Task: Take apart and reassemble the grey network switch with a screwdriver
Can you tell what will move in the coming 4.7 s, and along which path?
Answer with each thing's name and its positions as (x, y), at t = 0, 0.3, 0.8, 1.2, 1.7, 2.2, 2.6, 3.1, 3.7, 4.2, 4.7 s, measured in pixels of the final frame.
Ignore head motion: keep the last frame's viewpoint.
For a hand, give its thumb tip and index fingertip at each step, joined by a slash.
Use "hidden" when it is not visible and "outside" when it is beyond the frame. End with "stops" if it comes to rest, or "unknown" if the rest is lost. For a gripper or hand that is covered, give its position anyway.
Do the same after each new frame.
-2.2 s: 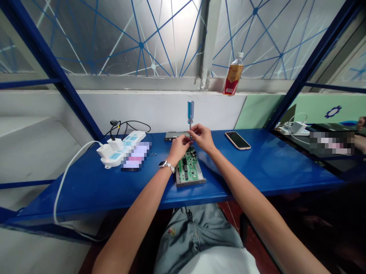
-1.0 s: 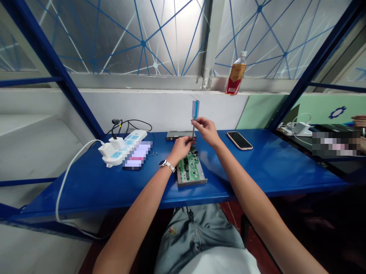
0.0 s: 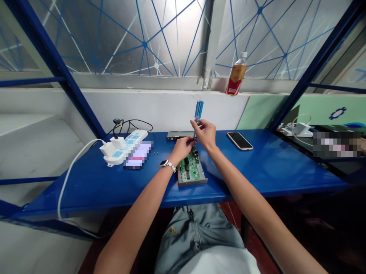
blue-handled screwdriver: (197, 120) (195, 121) (208, 118) (207, 125) (203, 131) (205, 130) (205, 129) (208, 120) (181, 121) stops
left hand: (194, 142)/(197, 141) (179, 139)/(180, 138) (157, 153)/(156, 152) (160, 150)/(159, 150) (174, 134)/(173, 136) (172, 134)/(173, 135) (173, 133)/(173, 135) (179, 136)/(178, 138) (181, 148)/(181, 147) (181, 149)/(181, 148) (185, 147)/(182, 145)
right hand: (191, 121)/(194, 127) (191, 127)/(192, 132) (203, 120)/(203, 124) (201, 123)/(205, 126) (202, 129)/(203, 129) (203, 128)/(203, 128) (203, 127)/(204, 128) (203, 118)/(202, 122) (179, 128)/(176, 130) (179, 128)/(177, 131) (178, 129)/(181, 134)

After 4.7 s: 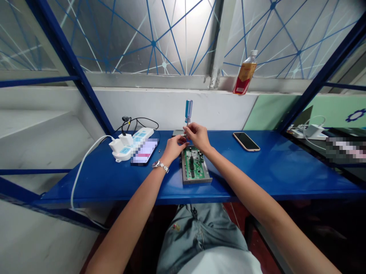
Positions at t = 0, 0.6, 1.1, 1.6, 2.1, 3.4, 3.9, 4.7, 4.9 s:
right hand: (184, 127)/(187, 133) (186, 133)/(182, 130) (184, 132)/(187, 134) (186, 131)/(184, 130) (184, 130)/(186, 131) (182, 130)/(188, 133) (184, 121)/(185, 123) (181, 121)/(185, 120) (182, 122)/(183, 127)

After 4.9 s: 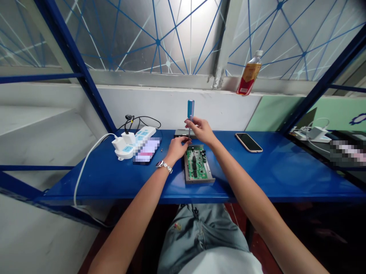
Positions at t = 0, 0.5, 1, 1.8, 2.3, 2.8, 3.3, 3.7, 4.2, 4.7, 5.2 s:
blue-handled screwdriver: (190, 120) (190, 120) (191, 118) (227, 123) (239, 120) (212, 131) (188, 134) (193, 134) (210, 130) (211, 130) (213, 129)
small screw: hidden hidden hidden hidden hidden hidden hidden (167, 145) (179, 139) (181, 139) (182, 140)
left hand: (190, 142)/(192, 141) (190, 142)/(192, 141) (189, 144)/(191, 144) (209, 172)/(201, 169) (201, 148)/(199, 150) (173, 132)/(175, 133) (167, 132)/(168, 133) (169, 133)/(170, 134) (179, 142)/(178, 141) (180, 142)/(179, 142) (180, 144)/(181, 144)
right hand: (186, 121)/(186, 126) (186, 121)/(187, 123) (188, 119)/(187, 120) (229, 117)/(227, 119) (243, 114)/(238, 119) (211, 127)/(211, 130) (185, 131)/(185, 135) (192, 130)/(191, 134) (209, 124)/(208, 130) (210, 124)/(210, 130) (213, 124)/(211, 128)

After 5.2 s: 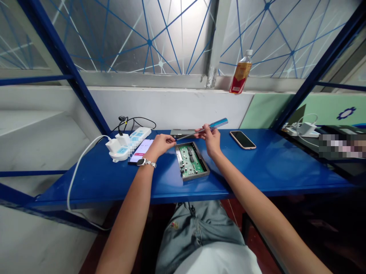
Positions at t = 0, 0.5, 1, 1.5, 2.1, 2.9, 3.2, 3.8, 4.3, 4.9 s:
blue-handled screwdriver: (206, 128) (206, 128) (207, 127) (212, 126) (212, 126) (195, 115) (196, 117) stops
small screw: (176, 140) (178, 143) (183, 145) (183, 143) (184, 143) hidden hidden hidden hidden hidden
left hand: (175, 144)/(176, 143) (177, 145)/(178, 145) (182, 146)/(182, 146) (182, 146)/(182, 145) (183, 146)/(183, 146) (190, 142)/(191, 142) (190, 143)/(191, 144) (190, 142)/(191, 143) (197, 138)/(191, 138) (192, 139)/(195, 138)
right hand: (205, 123)/(205, 128) (206, 123)/(205, 127) (206, 121)/(206, 127) (212, 119)/(211, 126) (212, 119)/(211, 126) (192, 125)/(191, 125) (194, 126)/(193, 126) (193, 127)/(192, 129) (192, 127)/(195, 131) (191, 129)/(188, 129)

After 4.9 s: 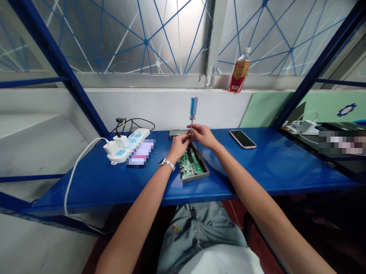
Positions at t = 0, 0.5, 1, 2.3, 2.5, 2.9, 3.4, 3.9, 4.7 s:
right hand: (190, 130)/(187, 129) (188, 129)/(190, 131) (189, 130)/(189, 131) (188, 129)/(192, 131) (187, 129)/(191, 131) (190, 129)/(188, 130) (189, 127)/(189, 127) (189, 120)/(196, 122) (188, 119)/(197, 121)

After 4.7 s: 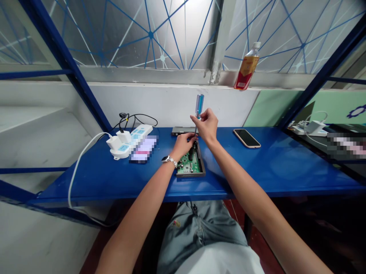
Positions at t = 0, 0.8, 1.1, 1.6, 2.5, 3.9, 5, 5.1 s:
blue-handled screwdriver: (198, 116) (200, 117) (202, 117) (201, 119) (208, 122) (204, 123) (208, 109) (206, 109)
small screw: hidden hidden hidden hidden (177, 135) (174, 134) (189, 138) (190, 139)
left hand: (195, 138)/(199, 137) (167, 135)/(169, 135) (157, 145)/(157, 146) (158, 148)/(159, 149) (173, 134)/(174, 136) (169, 132)/(169, 135) (184, 141)/(184, 140) (184, 142)/(184, 142)
right hand: (192, 115)/(201, 118) (195, 117)/(194, 116) (197, 115)/(196, 115) (198, 115)/(197, 119) (209, 114)/(209, 120) (202, 119)/(204, 121) (203, 113)/(201, 114) (202, 114)/(200, 115)

